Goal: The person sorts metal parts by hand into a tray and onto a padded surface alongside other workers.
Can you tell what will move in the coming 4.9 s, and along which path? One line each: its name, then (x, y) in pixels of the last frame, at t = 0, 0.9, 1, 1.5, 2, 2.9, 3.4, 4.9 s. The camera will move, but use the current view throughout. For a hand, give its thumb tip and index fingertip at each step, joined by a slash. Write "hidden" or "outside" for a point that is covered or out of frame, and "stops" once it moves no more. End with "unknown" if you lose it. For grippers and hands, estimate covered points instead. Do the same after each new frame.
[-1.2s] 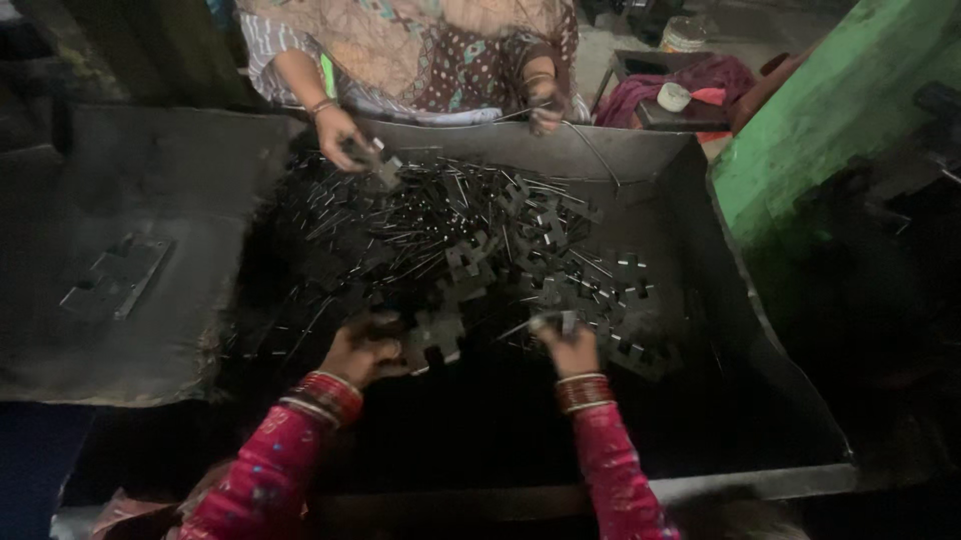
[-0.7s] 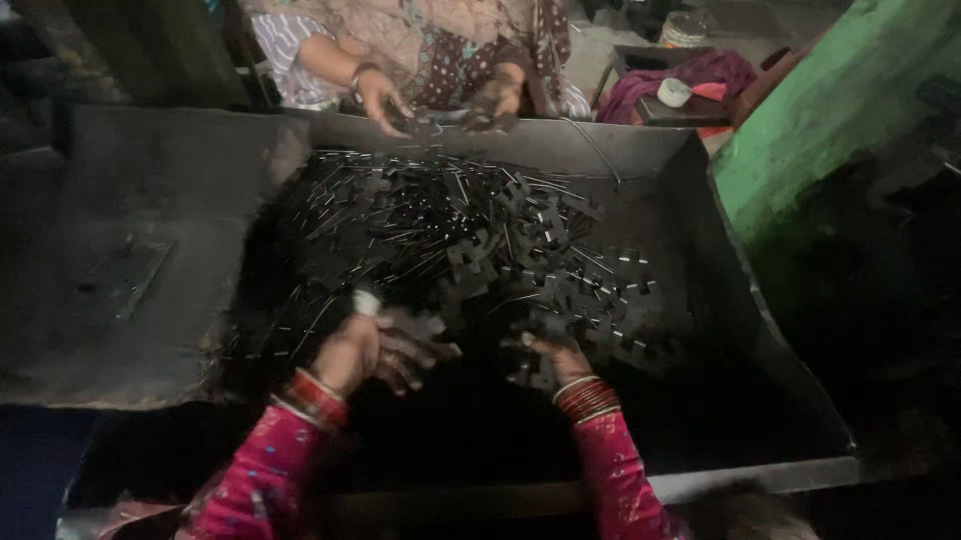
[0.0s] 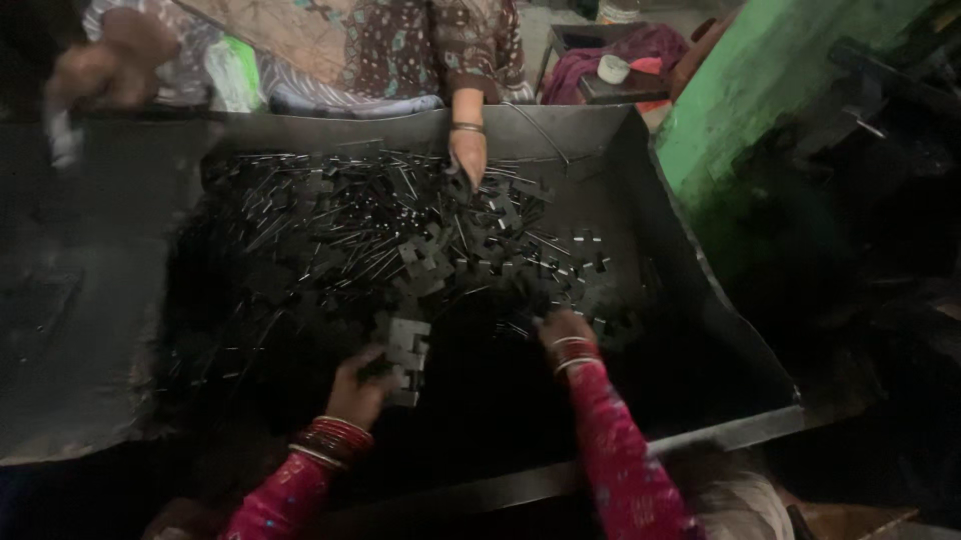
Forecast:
notched metal hinge plate: (404, 360) (158, 275) (65, 265) (22, 321) (22, 321) hidden hidden hidden
notched metal hinge plate: (414, 363) (168, 268) (78, 265) (36, 323) (36, 323) hidden hidden hidden
notched metal hinge plate: hidden (559, 311) (561, 315) (575, 309) (509, 329) (517, 349) (426, 358) (27, 343)
notched metal hinge plate: hidden hidden hidden hidden (371, 310) (377, 337) (413, 356) outside
left hand: (393, 372)/(383, 352) (159, 308)/(163, 295) (95, 317)/(86, 293) (358, 335)/(350, 324) (395, 350)/(383, 327) (363, 339)/(367, 322) (401, 367)/(401, 343) (426, 357)/(430, 347)
right hand: (532, 319)/(555, 326) (533, 317)/(545, 308) (533, 319)/(540, 310) (606, 301)/(586, 292) (485, 342)/(502, 338) (526, 326)/(506, 320) (502, 333)/(534, 330) (579, 298)/(556, 302)

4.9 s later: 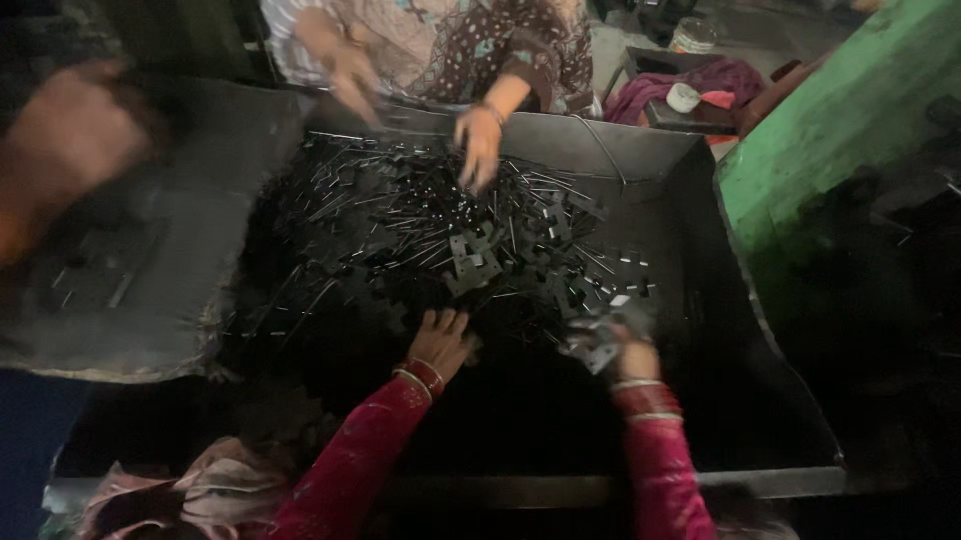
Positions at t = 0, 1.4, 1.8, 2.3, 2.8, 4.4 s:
notched metal hinge plate: (604, 336) (454, 345) (94, 227) (104, 265) hidden hidden
notched metal hinge plate: hidden hidden hidden (601, 355) (576, 339) (255, 198)
left hand: (457, 348)/(462, 340) (441, 364)/(447, 336) (97, 252)/(79, 256) (350, 310)/(340, 312) (343, 348)/(336, 343) (218, 214)/(226, 201)
right hand: (617, 316)/(593, 316) (579, 338)/(592, 349) (614, 366)/(633, 359) (582, 363)/(583, 351) (596, 327)/(578, 331) (505, 365)/(493, 374)

